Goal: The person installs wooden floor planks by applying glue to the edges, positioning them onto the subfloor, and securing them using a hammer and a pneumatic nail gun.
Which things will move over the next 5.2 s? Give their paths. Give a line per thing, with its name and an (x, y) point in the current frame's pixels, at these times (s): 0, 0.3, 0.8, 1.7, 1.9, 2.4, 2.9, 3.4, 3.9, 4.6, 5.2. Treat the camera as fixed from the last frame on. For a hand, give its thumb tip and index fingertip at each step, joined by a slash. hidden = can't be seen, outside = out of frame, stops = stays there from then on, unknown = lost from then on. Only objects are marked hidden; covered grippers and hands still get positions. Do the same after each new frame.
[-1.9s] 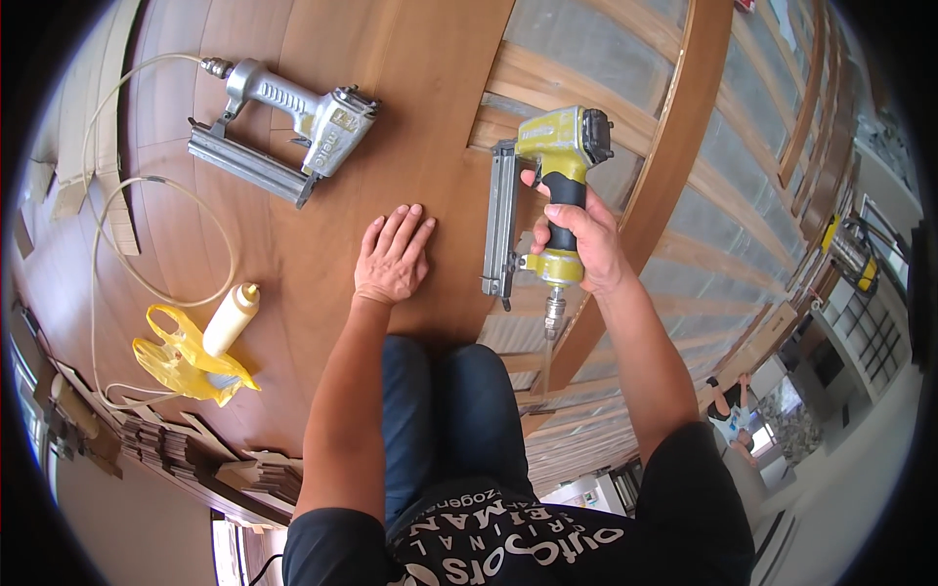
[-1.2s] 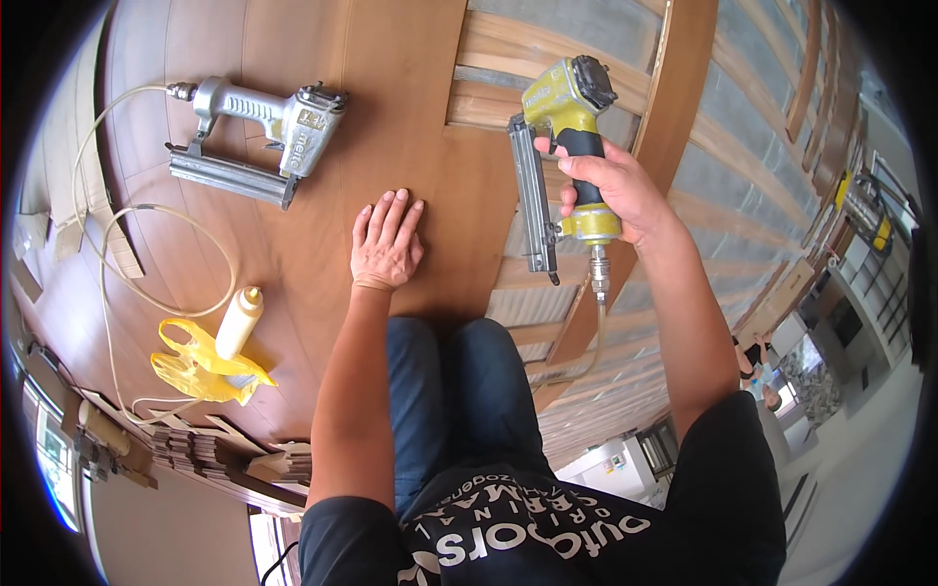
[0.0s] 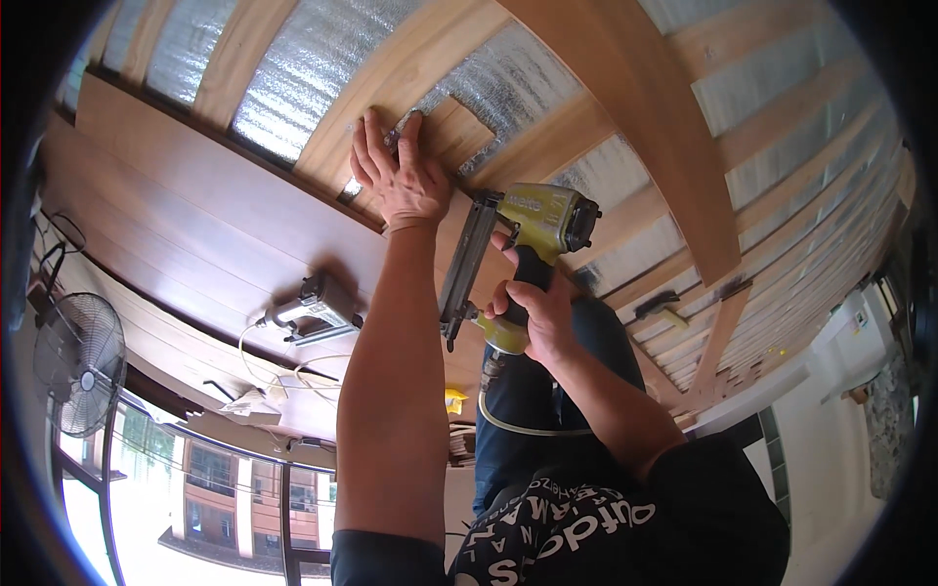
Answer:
yellow pneumatic nail gun: (525, 256) (521, 261) (526, 270) (579, 319) (576, 313) (584, 320) (613, 347) (616, 345) (617, 350) (643, 380) (639, 361)
left hand: (426, 155)/(419, 115) (427, 158)/(420, 115) (415, 155)/(410, 113) (396, 145)/(392, 107) (395, 147)/(391, 106) (393, 143)/(388, 104) (384, 131)/(382, 96) (591, 259)/(598, 253) (582, 255)/(588, 250) (582, 247)/(586, 243) (575, 244)/(577, 240)
right hand: (510, 286)/(510, 241) (499, 291)/(505, 250) (506, 300)/(514, 253) (567, 343)/(573, 306) (562, 340)/(566, 303) (572, 343)/(573, 308) (596, 367)/(600, 336) (607, 364)/(610, 337) (607, 369)/(607, 344) (633, 389)/(638, 372) (630, 379)/(630, 359)

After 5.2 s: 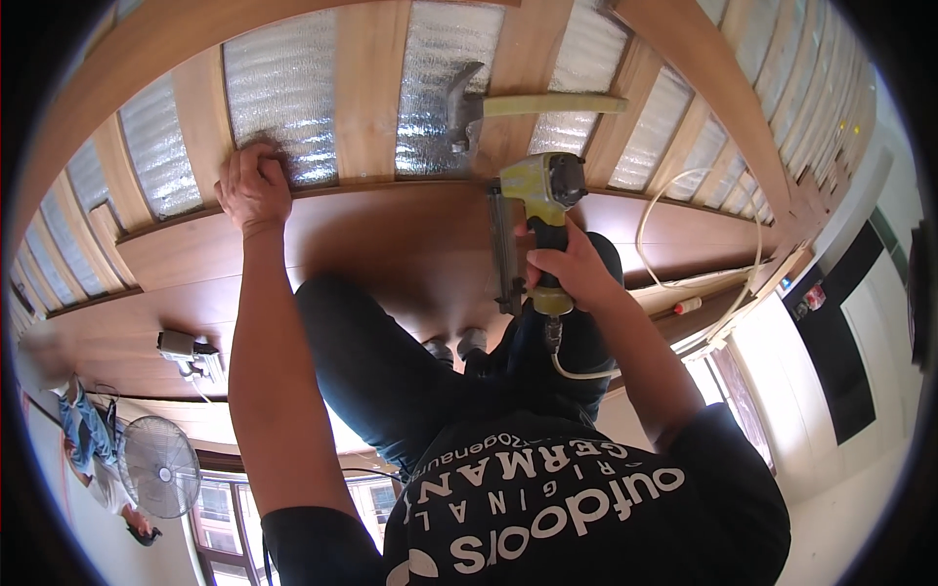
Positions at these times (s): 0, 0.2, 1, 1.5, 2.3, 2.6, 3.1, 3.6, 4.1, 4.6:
yellow pneumatic nail gun: (539, 220) (553, 225) (637, 234) (636, 228) (705, 237) (689, 232) (691, 231) (709, 245) (729, 246) (724, 235)
left hand: (264, 159)/(270, 151) (263, 160)/(268, 153) (312, 147)/(318, 137) (374, 147)/(377, 137) (614, 181)/(620, 173) (610, 175)/(619, 165) (603, 175)/(615, 164) (600, 172)/(611, 161) (636, 182)/(643, 176) (634, 182)/(643, 175)
right hand: (532, 260)/(523, 224) (548, 256)/(540, 223) (629, 255)/(624, 225) (625, 252)/(619, 229) (699, 254)/(693, 226) (687, 254)/(678, 229) (687, 253)/(679, 231) (702, 264)/(699, 245) (726, 258)/(721, 239) (721, 252)/(712, 230)

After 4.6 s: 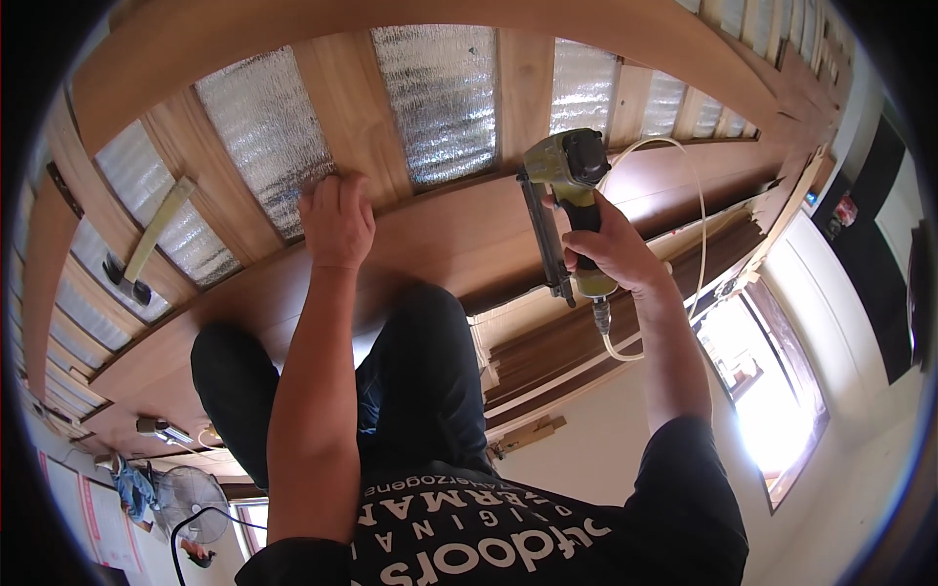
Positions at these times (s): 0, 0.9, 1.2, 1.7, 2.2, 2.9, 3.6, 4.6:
yellow pneumatic nail gun: (569, 205) (601, 197) (611, 200) (605, 313) (628, 262) (645, 270) stops
long brown floor plank: (425, 6) (425, 6) (425, 6) (425, 6) (425, 6) (622, 25) (625, 40) (626, 95)
left hand: (357, 195)/(364, 178) (354, 197)/(360, 181) (357, 196)/(362, 178) (333, 193)/(336, 182) (323, 192)/(324, 184) (389, 28)/(381, 12) outside (515, 53)/(461, 55)
right hand: (567, 241)/(550, 201) (600, 224)/(580, 188) (595, 234)/(588, 204) (584, 316)/(595, 301) (613, 257)/(633, 263) (634, 140)/(649, 136) (620, 142)/(636, 134) (649, 156)/(665, 155)

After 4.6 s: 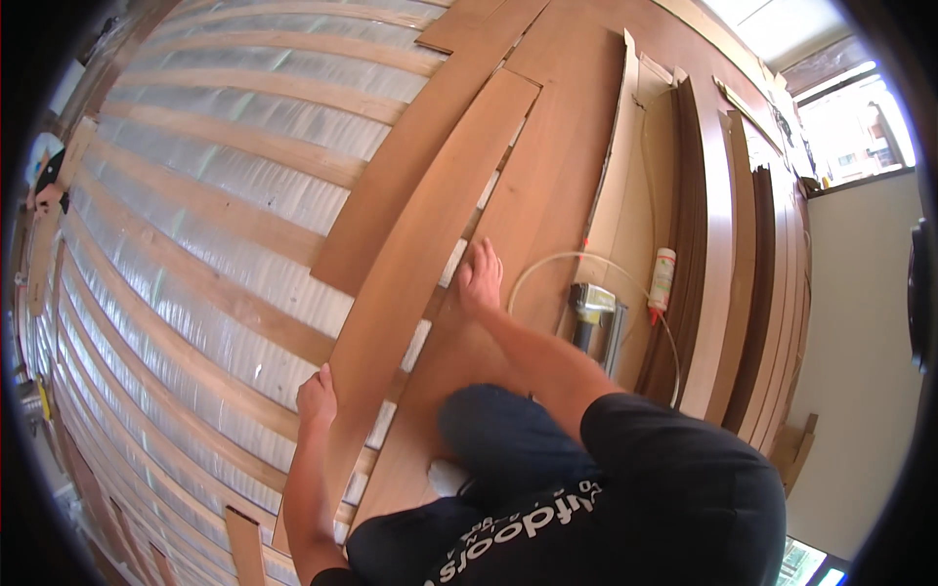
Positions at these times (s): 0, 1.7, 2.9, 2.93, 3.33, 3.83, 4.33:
long brown floor plank: (403, 271) (376, 347) stops
claw hammer with pale handle: (295, 533) (295, 533) (301, 537) (291, 544) (245, 519) (254, 407) (254, 407)
white glue bottle with red nozzle: (661, 281) (661, 281) (661, 281) (661, 281) (661, 281) (661, 281) (660, 240)
left hand: (318, 367)/(321, 382) (440, 553)/(441, 552) (310, 560)/(310, 561) (306, 569)/(301, 569) (264, 540)/(252, 538) (282, 476)/(265, 463) (428, 556)/(420, 549)
right hand: (462, 267)/(473, 244) (510, 357)/(495, 336) (498, 376)/(487, 351) (493, 379)/(482, 355) (490, 383)/(479, 360) (550, 321)/(552, 298) (638, 253)/(649, 250)

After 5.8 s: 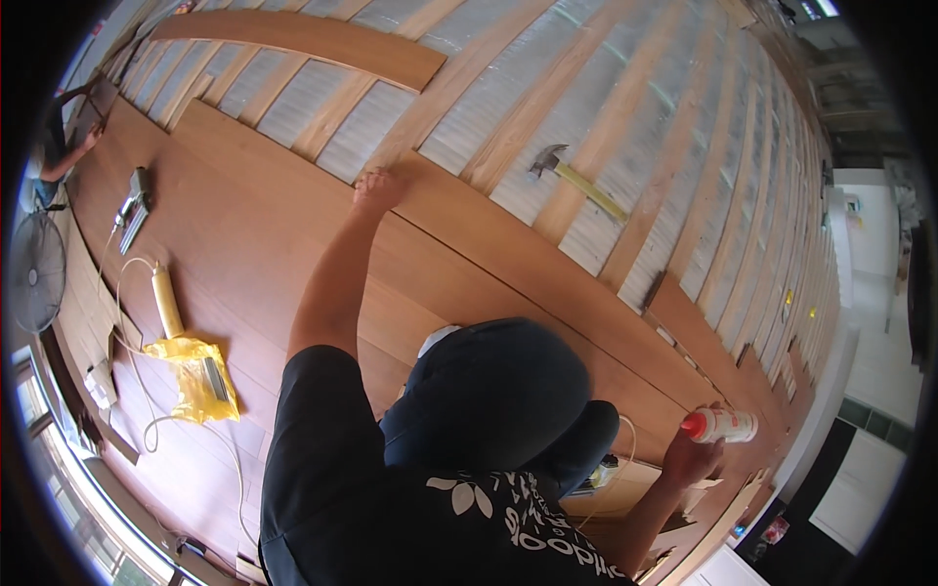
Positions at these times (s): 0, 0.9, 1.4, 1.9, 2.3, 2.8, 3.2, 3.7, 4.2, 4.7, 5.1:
long brown floor plank: (564, 286) (539, 270) (558, 269) (560, 270) (571, 279) (565, 270) (560, 268) (544, 260) (539, 265) (519, 245) (527, 254)
white glue bottle with red nozzle: (723, 425) (666, 220) (485, 130) (448, 129) (506, 180) (605, 261) (612, 272) (638, 299) (650, 311) (655, 316) (693, 350)
left hand: (404, 181)/(379, 173) (390, 164)/(404, 170) (402, 153)/(410, 167) (399, 151)/(412, 164) (401, 150)/(412, 164) (410, 142)/(407, 141) (514, 238)/(516, 229) (388, 157)/(393, 153) (523, 250)/(526, 237) (395, 169)/(406, 156) (541, 259)/(549, 245)
right hand: (721, 441)/(723, 408) (663, 244)/(668, 209) (467, 137)/(475, 128) (420, 141)/(438, 123) (483, 188)/(495, 169) (580, 264)/(598, 248) (589, 272)/(604, 258) (618, 298)/(631, 287) (629, 308)/(642, 301) (640, 316)/(654, 309) (680, 347)/(689, 344)

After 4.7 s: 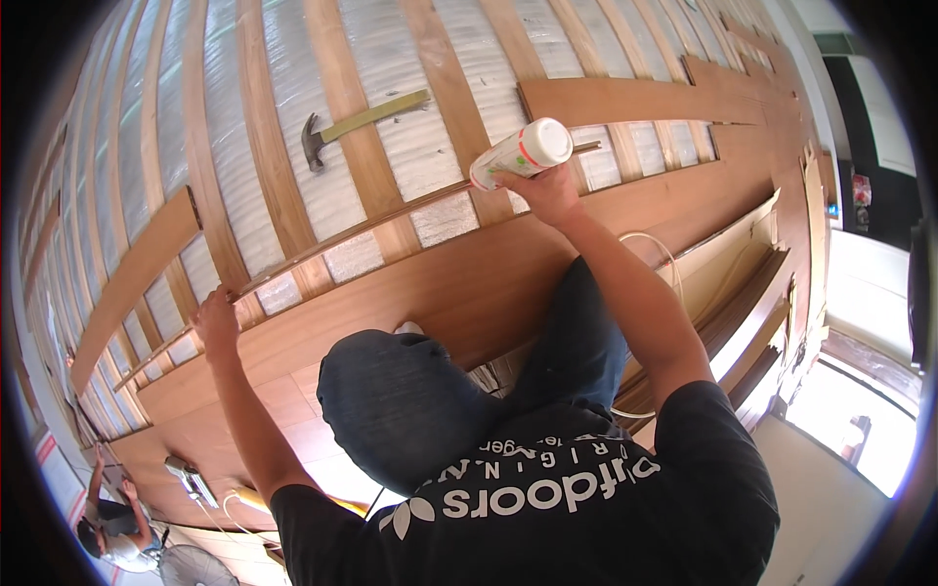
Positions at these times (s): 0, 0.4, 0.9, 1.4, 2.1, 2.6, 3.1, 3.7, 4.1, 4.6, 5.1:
long brown floor plank: (374, 223) (404, 209) (404, 208) (430, 230) (408, 274) (411, 263) (404, 239) (426, 239) (532, 220) (520, 199) (556, 181)
white glue bottle with red nozzle: (520, 155) (602, 134) (622, 135) (702, 210) (719, 262) (701, 257) (691, 275) (715, 295) stops
left hand: (243, 300)/(239, 284) (383, 227)/(377, 208) (378, 228)/(372, 213) (358, 280)/(355, 262) (322, 372)/(318, 355) (311, 388)/(301, 370) (313, 371)/(300, 351) (317, 347)/(304, 327) (474, 266)/(487, 248) (329, 259)/(314, 272) (465, 177)/(437, 188)
right hand: (502, 177)/(511, 152) (588, 147)/(596, 131) (616, 146)/(627, 130) (721, 215)/(713, 203) (759, 292)/(746, 267) (733, 279)/(725, 262) (715, 286)/(718, 271) (713, 282)/(702, 279) (531, 227)/(518, 224) (608, 218)/(602, 208) (606, 246)/(621, 235)

